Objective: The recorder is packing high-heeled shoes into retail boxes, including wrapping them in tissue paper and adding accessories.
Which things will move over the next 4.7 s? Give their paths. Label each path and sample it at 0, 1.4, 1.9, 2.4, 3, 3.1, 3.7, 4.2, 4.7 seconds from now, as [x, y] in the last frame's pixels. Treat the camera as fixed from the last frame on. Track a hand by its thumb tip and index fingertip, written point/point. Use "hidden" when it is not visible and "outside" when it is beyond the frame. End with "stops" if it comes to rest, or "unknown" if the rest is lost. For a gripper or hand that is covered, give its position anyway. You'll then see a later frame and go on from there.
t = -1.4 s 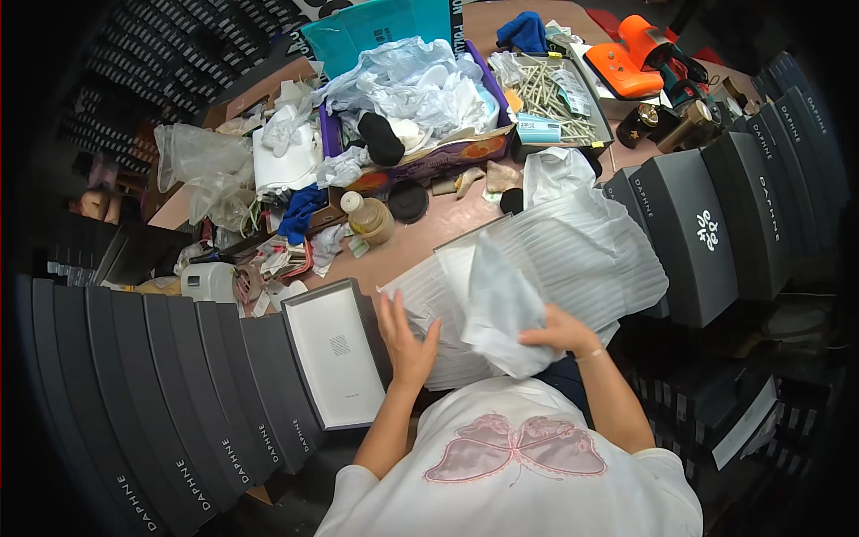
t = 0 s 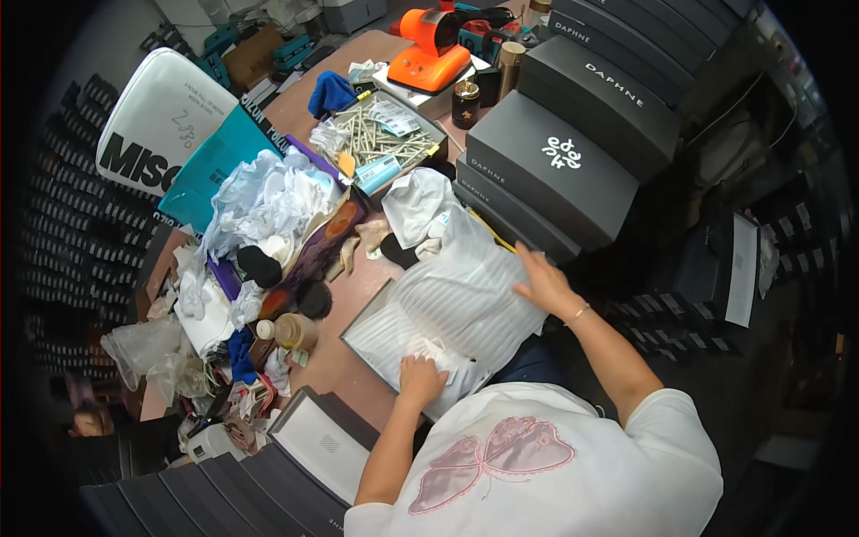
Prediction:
shoe wrapped in a white bag: hidden [429, 239] [404, 412] [395, 345] [382, 353] [382, 353] [382, 353] [382, 353] hidden
striped white tissue paper sheet: [456, 298] [450, 310] [450, 310] [450, 310] [411, 346] [411, 353] [461, 300] [483, 298] [409, 352]
white paper product tags: hidden hidden hidden [495, 287] [495, 287] [495, 287] [493, 246] [410, 362] hidden
gray shoebox lid with white interior: [322, 443] [322, 443] [322, 443] [322, 443] [322, 443] [322, 443] [322, 443] [320, 458] [306, 454]
left hand: [447, 375]/[431, 365] [416, 304]/[457, 297] [385, 437]/[370, 404] [429, 334]/[396, 330] [418, 385]/[370, 364] [418, 382]/[368, 365] [503, 314]/[475, 291] [369, 432]/[351, 434] [347, 474]/[350, 468]
right hand: [518, 285]/[520, 253] [410, 325]/[395, 320] [489, 360]/[461, 359] [441, 373]/[435, 332] [437, 384]/[420, 369] [442, 344]/[433, 330] [487, 231]/[482, 216] [530, 283]/[530, 280] [415, 380]/[387, 354]

